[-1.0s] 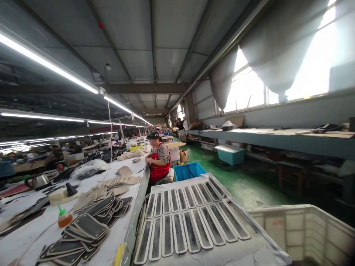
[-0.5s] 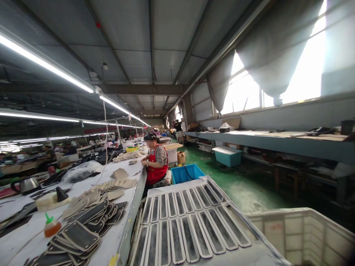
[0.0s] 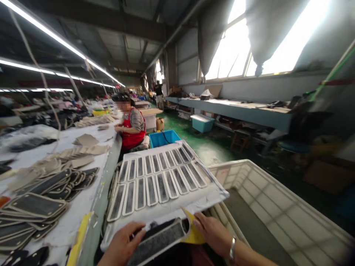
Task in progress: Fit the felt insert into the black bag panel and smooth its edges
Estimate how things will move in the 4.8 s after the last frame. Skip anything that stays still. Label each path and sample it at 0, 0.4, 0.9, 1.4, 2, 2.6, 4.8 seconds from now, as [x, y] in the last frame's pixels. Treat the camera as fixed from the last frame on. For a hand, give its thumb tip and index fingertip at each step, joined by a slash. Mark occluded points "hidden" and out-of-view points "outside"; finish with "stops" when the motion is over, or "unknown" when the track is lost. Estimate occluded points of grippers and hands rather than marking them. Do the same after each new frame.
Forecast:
yellow plastic scraper: [194, 231] [193, 228] [187, 222] [186, 221] [186, 221] [188, 222] [190, 207]
black bag with grey felt insert: [158, 242] [157, 245] [157, 238] [155, 237] [156, 241] [157, 244] [153, 249]
right hand: [196, 221]/[195, 227] [192, 218]/[198, 225] [182, 208]/[187, 215] [178, 211]/[184, 214] [176, 212]/[183, 214] [177, 213]/[183, 216] [185, 187]/[183, 199]

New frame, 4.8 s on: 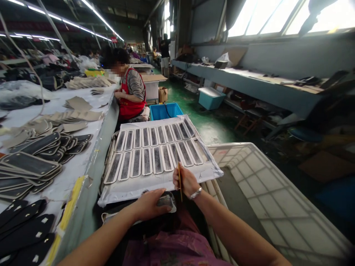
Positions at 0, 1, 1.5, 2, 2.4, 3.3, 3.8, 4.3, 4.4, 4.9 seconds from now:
yellow plastic scraper: [180, 183] [184, 211] [181, 212] [172, 215] [194, 191] [183, 179] [174, 178] [170, 175] [169, 175] [134, 202]
black bag with grey felt insert: [139, 214] [135, 216] [134, 216] [132, 216] [132, 219] [132, 216] [131, 217] [130, 218] [132, 218] [134, 216]
left hand: [171, 213]/[169, 193] [167, 215]/[174, 185] [163, 219]/[173, 189] [155, 219]/[162, 186] [164, 217]/[160, 192] [164, 216]/[165, 193] [166, 217]/[166, 194] [167, 218]/[165, 194] [169, 220]/[166, 194] [90, 222]/[102, 208]
right hand: [178, 163]/[174, 174] [180, 213]/[181, 210] [176, 211]/[178, 213] [168, 210]/[173, 211] [186, 188]/[188, 185] [178, 172]/[177, 174] [169, 174]/[169, 174] [164, 173]/[165, 172] [159, 174]/[161, 174] [131, 207]/[136, 197]

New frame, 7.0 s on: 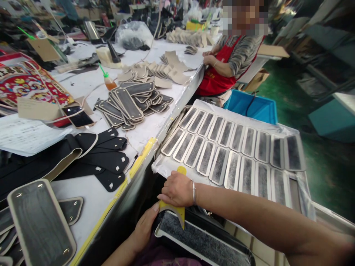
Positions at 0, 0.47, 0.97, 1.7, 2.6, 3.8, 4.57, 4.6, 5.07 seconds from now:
yellow plastic scraper: [176, 204] [182, 217] [182, 220] [176, 206] hidden outside outside outside outside
black bag with grey felt insert: hidden [201, 245] [200, 252] [185, 243] [188, 244] [199, 253] [206, 248] [206, 249] [209, 254]
right hand: [158, 198]/[168, 197] [172, 201]/[179, 205] [171, 203]/[180, 206] [176, 183]/[164, 204] unknown

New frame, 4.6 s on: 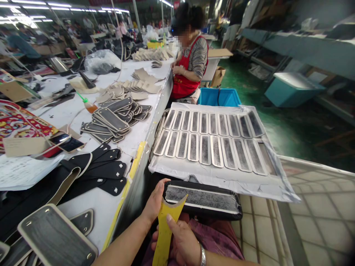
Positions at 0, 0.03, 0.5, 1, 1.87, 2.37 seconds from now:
yellow plastic scraper: [166, 228] [166, 228] [176, 233] [211, 241] [170, 182] [139, 186]
black bag with grey felt insert: [201, 200] [201, 201] [205, 205] [201, 204] [201, 208] [188, 204]
left hand: [162, 182]/[170, 181] [163, 182]/[171, 181] [178, 190]/[176, 182] [155, 184]/[168, 181] [157, 212]/[161, 187] [151, 210]/[156, 191]
right hand: [170, 213]/[159, 226] [170, 213]/[160, 226] [172, 213]/[168, 226] [207, 222]/[194, 224] [159, 178]/[161, 181] [133, 193]/[136, 187]

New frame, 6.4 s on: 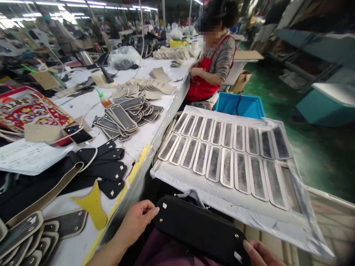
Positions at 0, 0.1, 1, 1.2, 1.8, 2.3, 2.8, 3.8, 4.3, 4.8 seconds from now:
black bag with grey felt insert: [197, 208] [197, 208] [197, 208] [197, 208] [202, 215] [205, 219] [202, 217] [191, 215] [191, 219] [191, 218]
black studded bag base panel: [200, 231] [199, 229] [196, 232] [195, 229] [202, 232] [207, 239] [205, 239] [187, 230] [185, 235] [189, 234]
left hand: [159, 207]/[154, 217] [159, 207]/[154, 216] [159, 209]/[153, 214] [157, 210]/[156, 207] [229, 259]/[240, 231] [234, 256]/[239, 234] [234, 263]/[241, 234] [156, 209]/[153, 206] [154, 210]/[162, 196] [184, 259]/[188, 203]

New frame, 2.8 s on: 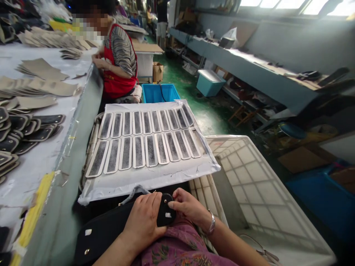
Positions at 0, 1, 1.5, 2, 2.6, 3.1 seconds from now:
black bag with grey felt insert: [123, 209] [105, 219] [106, 222] [113, 219] [126, 214] [119, 228]
black studded bag base panel: [125, 228] [113, 231] [112, 235] [118, 230] [127, 224] [122, 238]
left hand: [162, 220]/[163, 195] [65, 245]/[63, 243] [62, 249]/[76, 222] [116, 261]/[113, 206] [111, 228]/[123, 207] [104, 259]/[108, 235]
right hand: [168, 203]/[174, 198] outside/[77, 231] outside/[76, 230] [118, 257]/[116, 207] [134, 238]/[127, 208] [142, 253]/[130, 231]

